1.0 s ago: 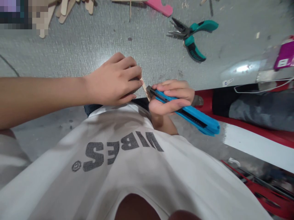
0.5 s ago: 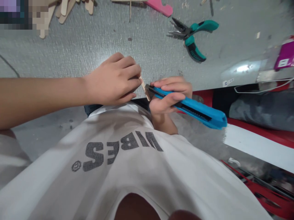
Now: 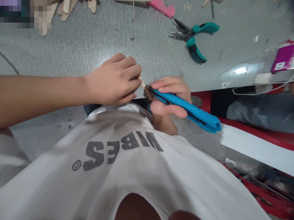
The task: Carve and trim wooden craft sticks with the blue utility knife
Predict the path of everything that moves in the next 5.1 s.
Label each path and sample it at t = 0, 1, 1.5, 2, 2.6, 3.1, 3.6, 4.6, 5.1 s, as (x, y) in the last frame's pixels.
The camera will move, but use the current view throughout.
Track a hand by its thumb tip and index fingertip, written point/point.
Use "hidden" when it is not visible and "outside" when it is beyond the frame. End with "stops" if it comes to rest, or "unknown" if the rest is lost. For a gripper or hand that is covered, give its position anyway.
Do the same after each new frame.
blue utility knife: (184, 108) (182, 114) (180, 115) (179, 116) (180, 116) (180, 116) (179, 116) (180, 114) (184, 112)
right hand: (179, 117)/(159, 93) (178, 122)/(156, 98) (176, 120)/(157, 97) (177, 119)/(160, 97) (180, 121)/(161, 97) (178, 123)/(162, 98) (186, 128)/(166, 100) (179, 120)/(164, 93) (184, 121)/(169, 92)

